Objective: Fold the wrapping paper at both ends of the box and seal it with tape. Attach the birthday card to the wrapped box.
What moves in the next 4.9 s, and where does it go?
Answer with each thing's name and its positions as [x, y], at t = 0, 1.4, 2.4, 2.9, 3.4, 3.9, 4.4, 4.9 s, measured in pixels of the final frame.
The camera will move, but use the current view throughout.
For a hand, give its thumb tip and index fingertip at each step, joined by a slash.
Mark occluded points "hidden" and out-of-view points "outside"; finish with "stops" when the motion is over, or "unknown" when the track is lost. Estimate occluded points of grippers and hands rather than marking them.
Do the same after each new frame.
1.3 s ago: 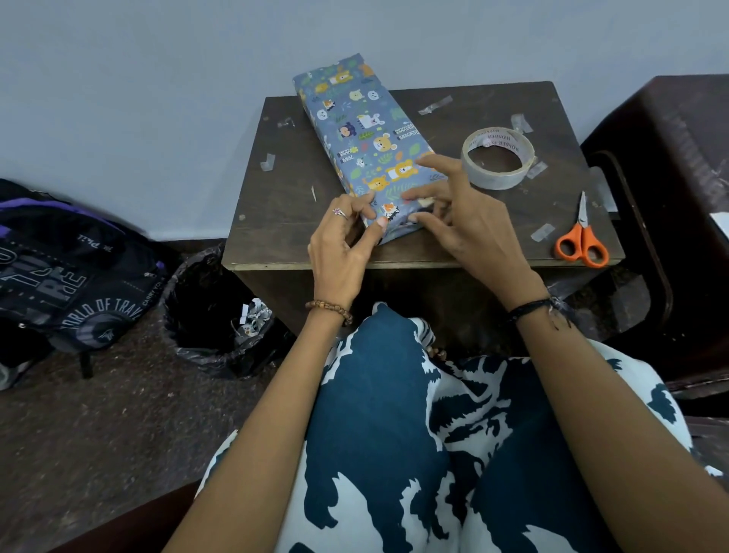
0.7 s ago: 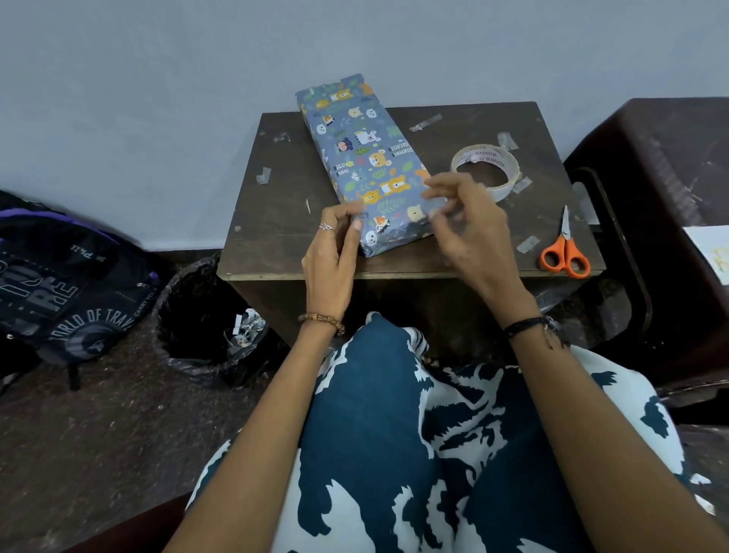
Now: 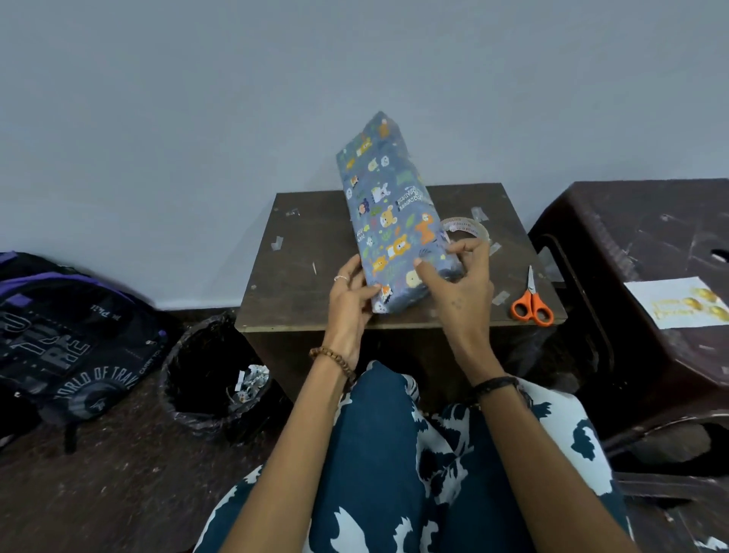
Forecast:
box wrapped in blue animal-print paper: [393, 214] [359, 238] [388, 291] [376, 293] stops
white birthday card with gold balloons: [680, 302] [680, 302] [680, 302] [680, 302] [650, 297] [491, 254] [386, 288] [398, 293]
roll of clear tape: [465, 236] [465, 236] [465, 236] [465, 236] [465, 236] [465, 236] [456, 235] [443, 225]
left hand: [378, 281]/[369, 256] [361, 254]/[350, 245] [366, 295]/[365, 262] [484, 295]/[496, 270] [619, 315]/[645, 287] [488, 279]/[488, 234] [348, 290]/[359, 268] [360, 289]/[365, 275]
right hand: [417, 259]/[450, 252] [415, 255]/[424, 218] [367, 290]/[369, 263] [524, 283]/[514, 277] [657, 329]/[668, 304] [563, 272]/[561, 253] [463, 239]/[453, 234] [444, 230]/[436, 233]

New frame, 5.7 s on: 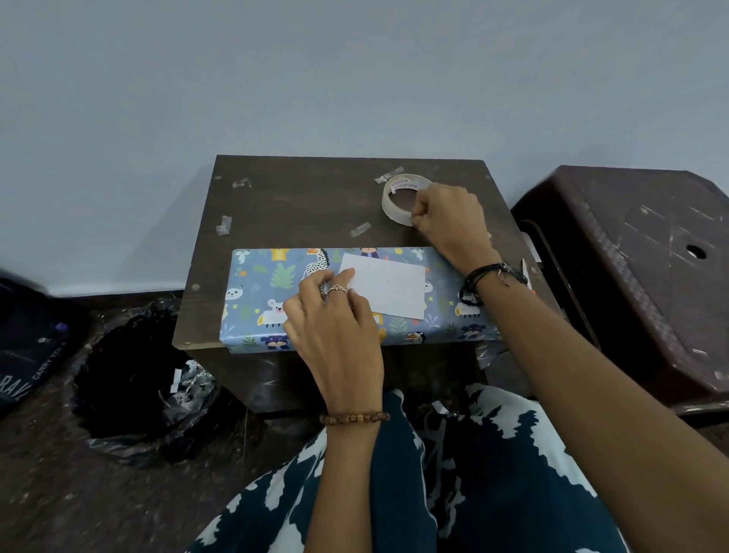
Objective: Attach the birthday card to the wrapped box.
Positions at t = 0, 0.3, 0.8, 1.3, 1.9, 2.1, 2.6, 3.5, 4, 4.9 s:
white birthday card with gold balloons: [382, 286] [382, 286] [389, 284] [389, 284] [392, 285] [391, 285] [394, 286] [394, 284] [398, 291] [392, 235]
roll of clear tape: [407, 198] [405, 200] [395, 216] [379, 192] [386, 190] [386, 191] [366, 183] [392, 195] [395, 200] [407, 198]
left hand: [349, 292]/[350, 277] [359, 288]/[351, 276] [383, 277]/[343, 260] [386, 279]/[344, 258] [387, 278]/[352, 263] [387, 278]/[349, 263] [390, 280]/[352, 261] [388, 277]/[352, 254] [405, 281]/[354, 257] [376, 264]/[382, 254]
right hand: [424, 208]/[419, 214] [427, 207]/[422, 212] [437, 224]/[434, 224] [409, 203]/[405, 197] [397, 211]/[411, 198] [396, 213]/[412, 203] [400, 209]/[412, 188] [402, 198]/[407, 192] [386, 198]/[401, 180] [399, 258]/[401, 260]

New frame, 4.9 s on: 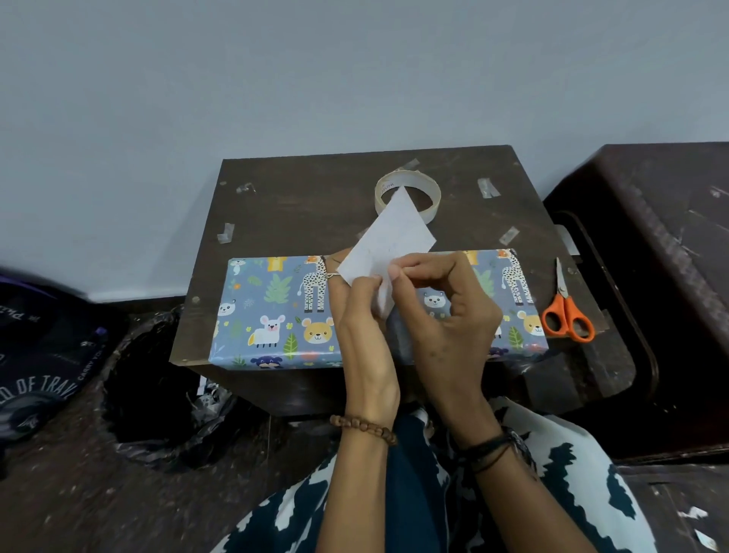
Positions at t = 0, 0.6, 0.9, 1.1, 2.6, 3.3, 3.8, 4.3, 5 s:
white birthday card with gold balloons: [387, 244] [393, 253] [398, 257] [399, 257] [400, 260] [401, 255] [409, 251] [413, 239] [388, 286]
left hand: [375, 275]/[378, 264] [380, 276]/[382, 248] [386, 275]/[388, 245] [386, 271]/[388, 246] [400, 264]/[384, 239] [401, 261]/[384, 236] [406, 264]/[406, 238] [384, 242]/[409, 238] [389, 291]/[347, 232]
right hand: [399, 269]/[402, 271] [407, 262]/[424, 264] [410, 260]/[424, 262] [417, 260]/[432, 262] [416, 260]/[421, 254] [416, 255]/[422, 257] [420, 255]/[426, 262] [410, 269]/[403, 246] [422, 268]/[416, 303]

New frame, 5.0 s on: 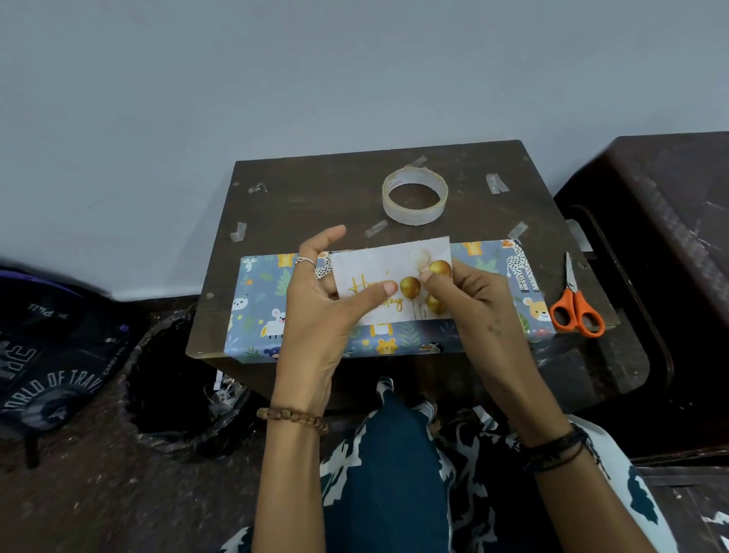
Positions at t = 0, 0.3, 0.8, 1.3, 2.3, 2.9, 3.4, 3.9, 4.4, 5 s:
white birthday card with gold balloons: [393, 280] [378, 281] [385, 285] [381, 288] stops
roll of clear tape: [415, 195] [415, 195] [415, 195] [415, 195] [415, 195] [415, 195] [415, 195] [429, 177] [694, 153] [687, 167]
left hand: [394, 285]/[352, 228] [391, 277]/[334, 243] [387, 275]/[353, 261] [384, 278]/[351, 258] [369, 277]/[359, 239] [371, 305]/[365, 265] [363, 172]/[364, 169] [399, 178]/[396, 169] [646, 162]/[655, 153] [567, 278]/[560, 286]
right hand: [426, 262]/[421, 297] [386, 270]/[392, 293] [400, 269]/[431, 305] [390, 274]/[413, 265] [413, 283]/[414, 275] [427, 301]/[443, 282] [470, 186]/[458, 191] [470, 188]/[456, 193] [726, 186]/outside [649, 264]/[630, 262]

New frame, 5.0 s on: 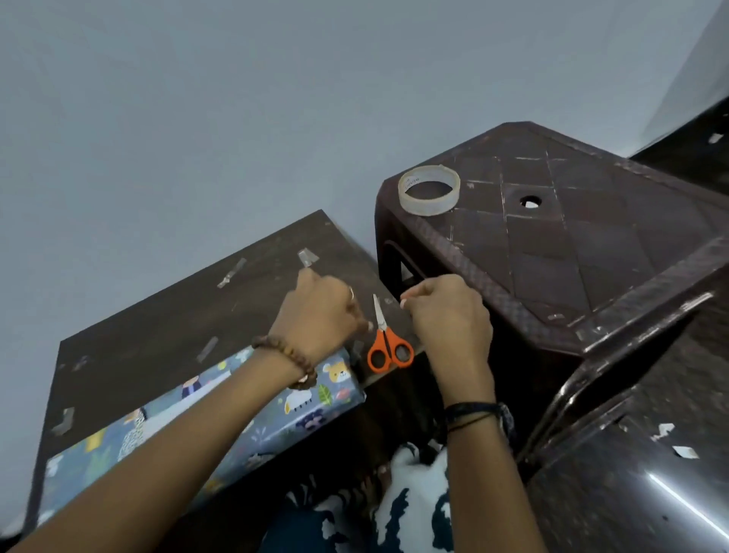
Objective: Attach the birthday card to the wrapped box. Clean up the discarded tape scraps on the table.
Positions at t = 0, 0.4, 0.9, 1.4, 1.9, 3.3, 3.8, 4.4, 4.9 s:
box wrapped in blue animal-print paper: [205, 439] [205, 439] [205, 439] [205, 439] [206, 429] [175, 292] [188, 288] stops
white birthday card with gold balloons: [182, 413] [182, 413] [182, 413] [182, 413] [182, 413] [163, 285] [177, 282] stops
orange-handled scissors: [387, 341] [391, 329] [477, 210] [477, 226] stops
left hand: [371, 322]/[362, 336] [388, 347]/[378, 339] [452, 207]/[468, 200] [414, 247]/[424, 231] [128, 505]/[151, 454] [97, 350]/[43, 349] [132, 339]/[77, 341] [273, 436]/[260, 389] [266, 437]/[271, 398]
right hand: [415, 286]/[409, 287] [412, 331]/[406, 321] [478, 238]/[482, 224] [442, 249]/[438, 228] [214, 417]/[199, 408] [253, 287]/[293, 237] [281, 283]/[278, 234] [334, 436]/[295, 401] [323, 422]/[300, 408]

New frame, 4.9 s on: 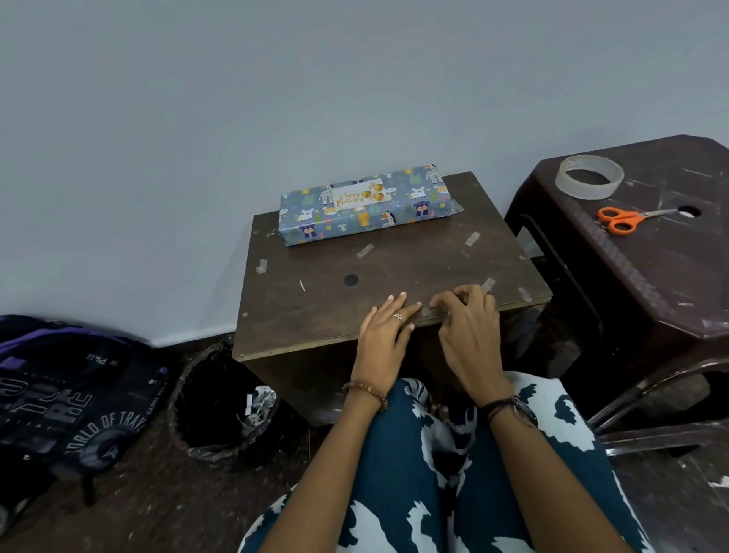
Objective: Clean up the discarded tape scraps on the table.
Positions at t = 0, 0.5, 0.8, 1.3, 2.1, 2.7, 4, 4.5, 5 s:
clear tape scrap: hidden hidden [428, 310] [512, 280] [511, 277] [505, 281] [469, 271] [441, 283] [443, 284]
clear tape scrap: [489, 285] [489, 285] [489, 285] [489, 285] [491, 279] [488, 285] [472, 270] [443, 281] [444, 282]
left hand: [409, 319]/[417, 295] [409, 319]/[418, 297] [409, 319]/[412, 293] [441, 302]/[448, 299] [493, 260]/[488, 264] [491, 270]/[483, 271] [471, 272]/[471, 274] [443, 280]/[455, 280] [444, 281]/[456, 279]
right hand: [453, 324]/[438, 308] [447, 320]/[436, 311] [436, 309]/[437, 297] [528, 289]/[514, 277] [532, 291]/[521, 273] [524, 297]/[515, 277] [488, 289]/[469, 267] [523, 313]/[520, 280] [540, 280]/[531, 281]

